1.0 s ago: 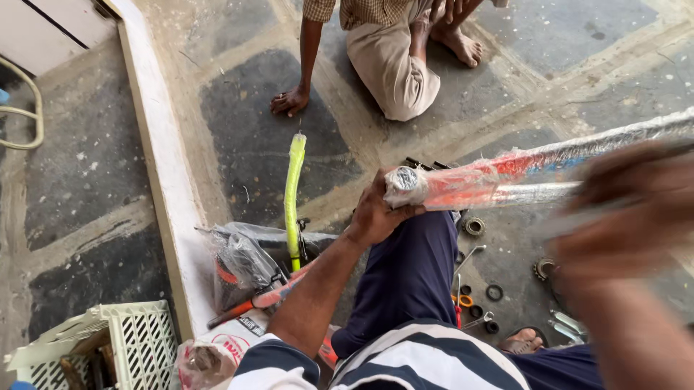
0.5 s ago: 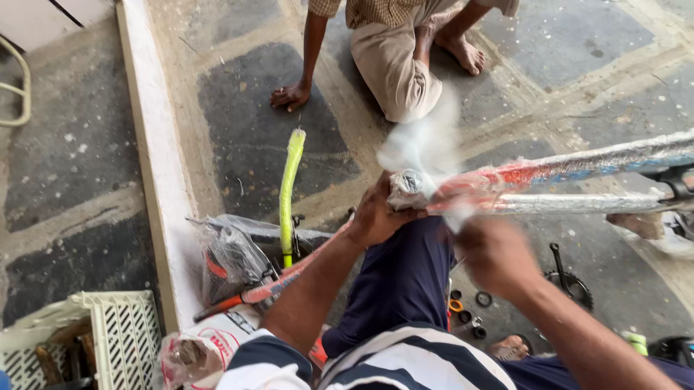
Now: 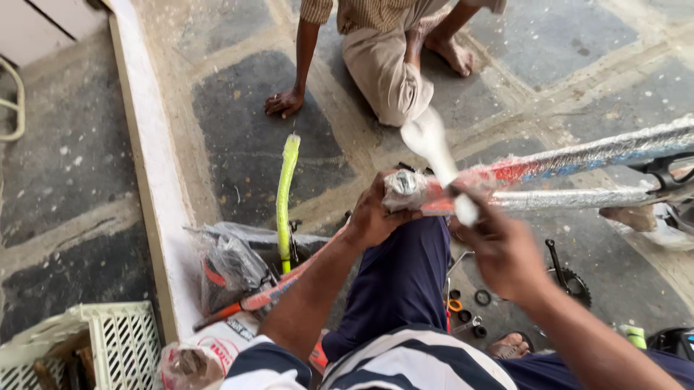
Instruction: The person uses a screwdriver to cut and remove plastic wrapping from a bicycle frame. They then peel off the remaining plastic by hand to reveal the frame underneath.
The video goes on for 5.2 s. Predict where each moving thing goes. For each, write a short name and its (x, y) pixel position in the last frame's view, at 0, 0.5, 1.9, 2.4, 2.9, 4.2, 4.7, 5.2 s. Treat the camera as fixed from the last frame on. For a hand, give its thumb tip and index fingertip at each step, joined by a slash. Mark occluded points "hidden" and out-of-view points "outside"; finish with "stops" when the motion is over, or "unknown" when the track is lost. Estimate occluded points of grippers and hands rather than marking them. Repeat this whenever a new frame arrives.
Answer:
large silver open-ended wrench: (442, 163) (572, 180) (509, 295) (473, 290) (486, 304) (486, 304) (486, 304) hidden
left hand: (421, 215)/(404, 172) (419, 215)/(401, 175) (421, 211)/(397, 174) (421, 182)/(392, 180) (408, 203)/(404, 196) (383, 184)/(387, 178) (392, 185)/(400, 166) (385, 173)/(392, 174)
right hand: (469, 212)/(470, 213) (487, 233)/(478, 219) (511, 326)/(507, 294) (458, 278)/(453, 254) (418, 200)/(407, 166) (409, 199)/(416, 172) stops

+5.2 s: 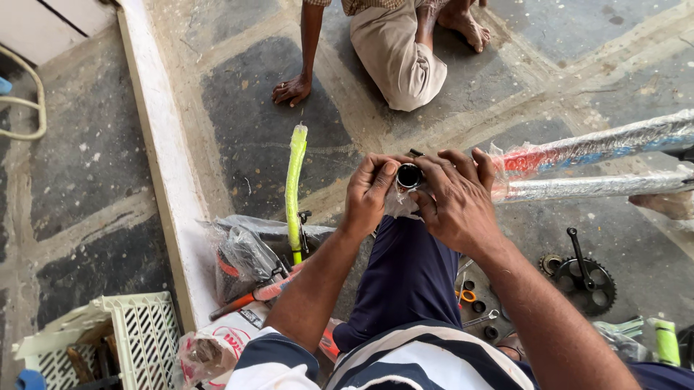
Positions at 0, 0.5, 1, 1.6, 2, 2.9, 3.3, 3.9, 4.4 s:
plastic-wrapped bicycle frame: (558, 166) (570, 162) (554, 168) (541, 170) (555, 166) (623, 153) (647, 158) (631, 156) (660, 161)
large silver open-ended wrench: hidden hidden hidden (478, 257) (494, 266) (528, 106) (521, 152) (509, 288) (508, 281)
left hand: (391, 165)/(398, 166) (404, 185)/(404, 161) (417, 191)/(405, 165) (417, 190)/(403, 164) (426, 192)/(407, 157) (436, 186)/(420, 167) (421, 189)/(405, 168) (408, 194)/(392, 168) (425, 213)/(404, 183)
right hand: (417, 196)/(419, 158) (412, 201)/(424, 157) (473, 243)/(478, 228) (486, 277)/(490, 268) (509, 299)/(504, 270) (504, 198)/(531, 151) (502, 254)/(530, 208) (485, 286)/(505, 278) (581, 216)/(555, 226)

